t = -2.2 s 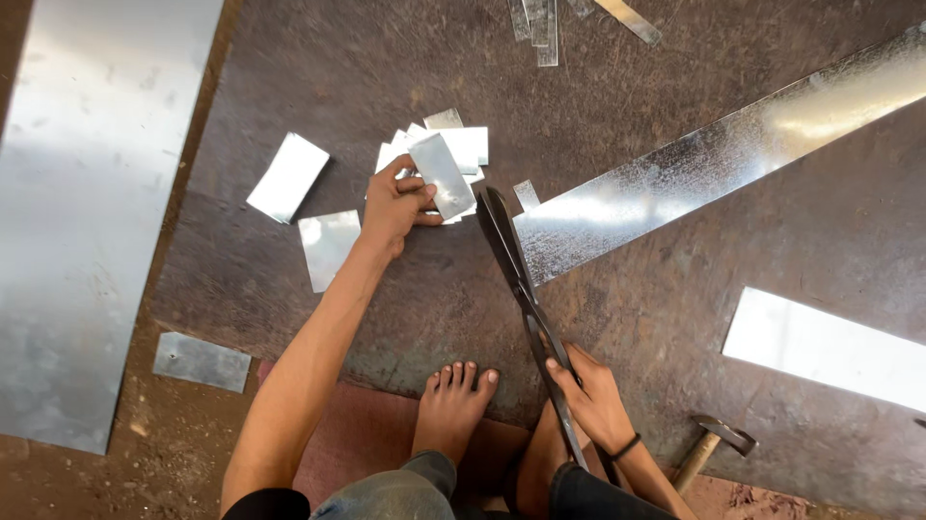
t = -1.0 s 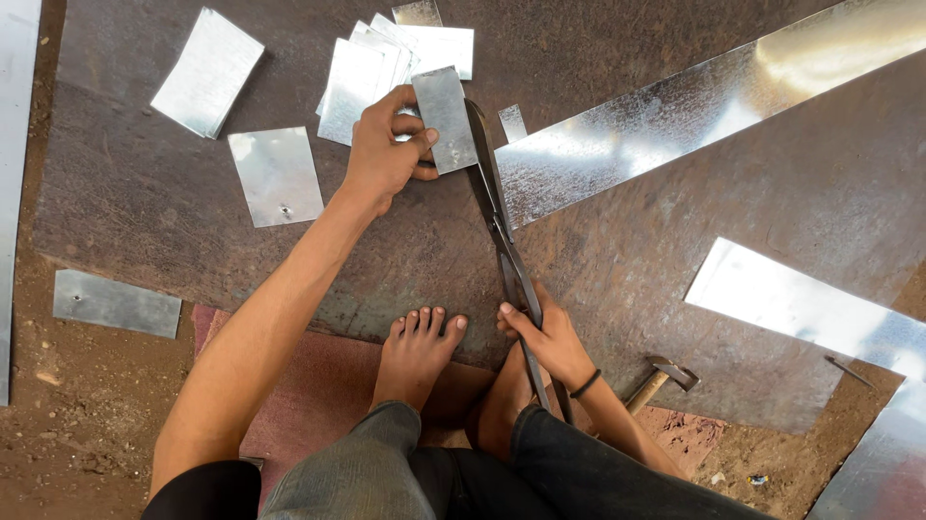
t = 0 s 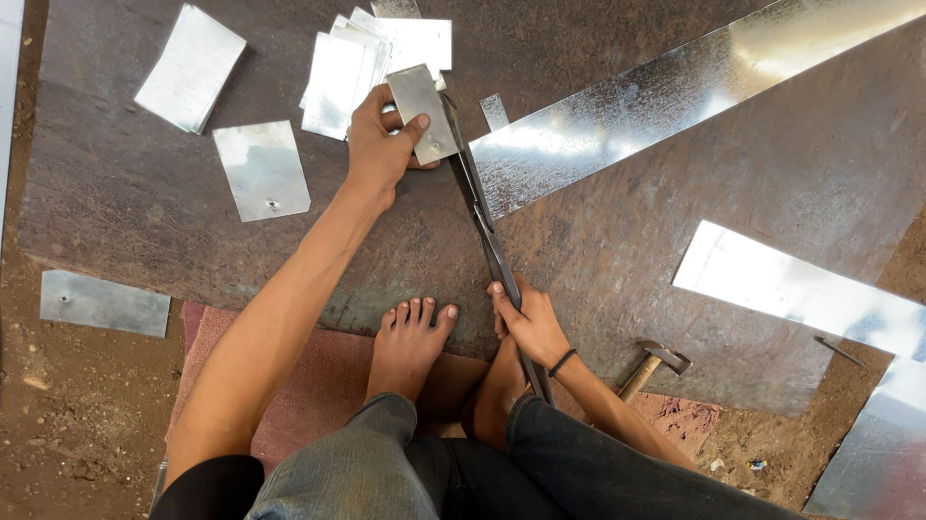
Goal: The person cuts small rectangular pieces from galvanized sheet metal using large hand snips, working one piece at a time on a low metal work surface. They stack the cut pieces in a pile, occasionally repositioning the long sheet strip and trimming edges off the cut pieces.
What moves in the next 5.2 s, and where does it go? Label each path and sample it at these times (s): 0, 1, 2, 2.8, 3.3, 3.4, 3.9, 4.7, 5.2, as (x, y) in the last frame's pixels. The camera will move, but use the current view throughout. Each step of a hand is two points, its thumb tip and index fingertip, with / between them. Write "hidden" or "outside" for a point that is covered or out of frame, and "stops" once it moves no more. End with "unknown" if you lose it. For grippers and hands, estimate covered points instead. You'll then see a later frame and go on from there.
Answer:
large black hand snips: (488, 238) (495, 236) (483, 233) (483, 233) (483, 233) (483, 233) (484, 243) (497, 232) (493, 218)
long galvanized metal strip: (692, 84) (692, 84) (749, 57) (718, 72) (637, 109) (630, 109) (629, 112) (644, 33) (625, 53)
small rectangular metal template with a punched hole: (422, 114) (344, 78) (333, 128) (365, 138) (372, 179) (378, 196) (418, 197) (424, 59) (437, 107)
left hand: (426, 120)/(413, 96) (345, 86)/(322, 45) (332, 125)/(321, 109) (359, 145)/(347, 118) (362, 183)/(358, 163) (370, 197)/(364, 181) (409, 201)/(405, 181) (409, 59)/(410, 24) (425, 108)/(425, 82)
right hand: (495, 286)/(495, 298) (495, 289)/(501, 291) (483, 145)/(492, 141) (526, 200)/(526, 110) (445, 168)/(454, 119) (460, 189)/(471, 157) (473, 293)/(517, 244) (525, 318)/(519, 289) (517, 299)/(512, 266)

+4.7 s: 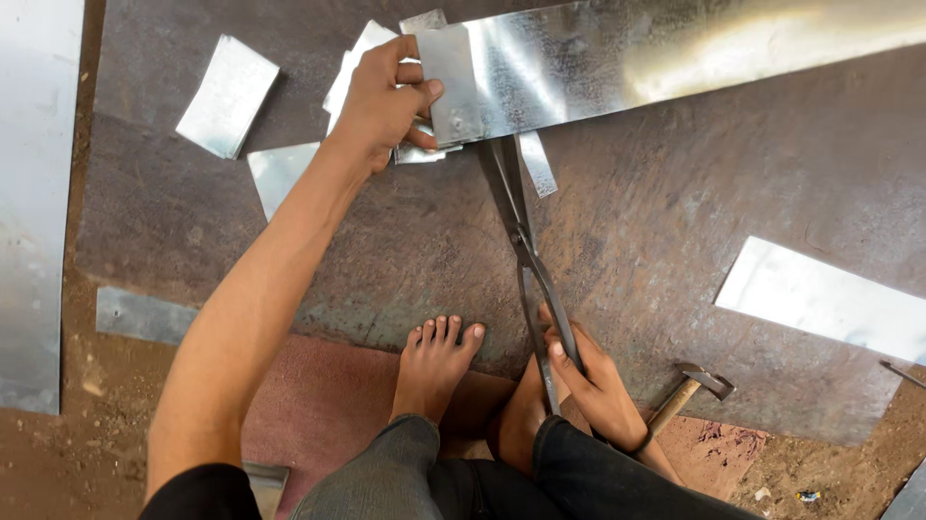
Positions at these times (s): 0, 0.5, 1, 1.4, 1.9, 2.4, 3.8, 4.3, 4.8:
large black hand snips: (525, 256) (521, 243) (520, 241) (515, 247) (513, 236) (508, 251) (505, 277) (521, 259) (524, 253)
long galvanized metal strip: (687, 51) (665, 72) (661, 78) (602, 118) (699, 106) (699, 106) (665, 151) (679, 101) (714, 55)
small rectangular metal template with a punched hole: (451, 84) (464, 131) (466, 135) (460, 145) (472, 180) (399, 133) (433, 237) (433, 140) (458, 114)
left hand: (436, 86)/(437, 49) (452, 133)/(452, 106) (456, 137)/(457, 107) (449, 142)/(450, 120) (462, 179)/(462, 166) (386, 133)/(384, 107) (423, 241)/(421, 214) (417, 147)/(411, 113) (446, 113)/(446, 90)
right hand: (554, 347)/(548, 315) (545, 329)/(541, 293) (532, 319)/(534, 301) (524, 307)/(533, 322) (525, 304)/(517, 315) (517, 323)/(539, 310) (495, 333)/(543, 286) (551, 357)/(558, 338) (557, 351)/(549, 318)

